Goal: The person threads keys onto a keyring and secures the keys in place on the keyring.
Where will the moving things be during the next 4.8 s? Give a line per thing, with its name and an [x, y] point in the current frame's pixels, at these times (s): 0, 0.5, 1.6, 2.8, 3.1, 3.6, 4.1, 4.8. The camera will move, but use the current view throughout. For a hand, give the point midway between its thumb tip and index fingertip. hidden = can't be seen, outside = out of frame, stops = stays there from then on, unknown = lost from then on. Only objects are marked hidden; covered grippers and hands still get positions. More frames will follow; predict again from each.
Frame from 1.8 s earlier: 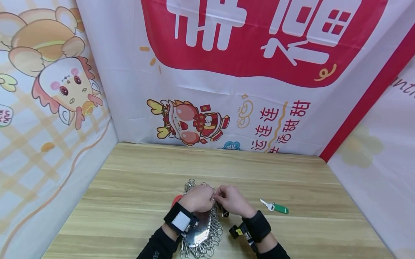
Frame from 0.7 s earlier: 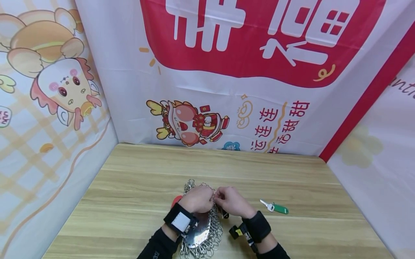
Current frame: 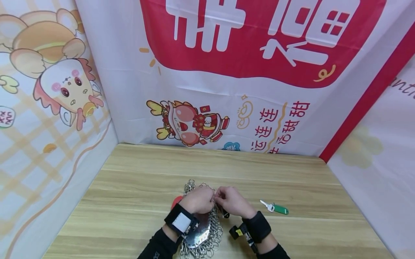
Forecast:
key with black tag: [224, 212] [223, 212] [222, 210] [227, 213] [232, 214] stops
left hand: [207, 203] [207, 203] [210, 201] [207, 207] [208, 212] [215, 219] stops
right hand: [211, 199] [212, 200] [212, 197] [224, 209] [253, 199] [256, 219] [249, 226] [249, 223]

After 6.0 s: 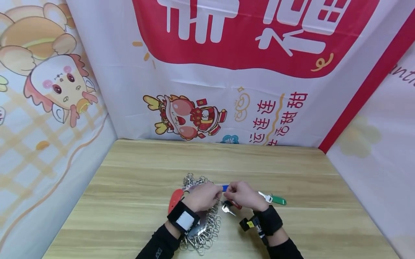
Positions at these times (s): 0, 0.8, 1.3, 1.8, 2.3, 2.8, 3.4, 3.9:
key with red tag: [235, 205] [228, 210] stops
right hand: [223, 195] [215, 201] [215, 202] stops

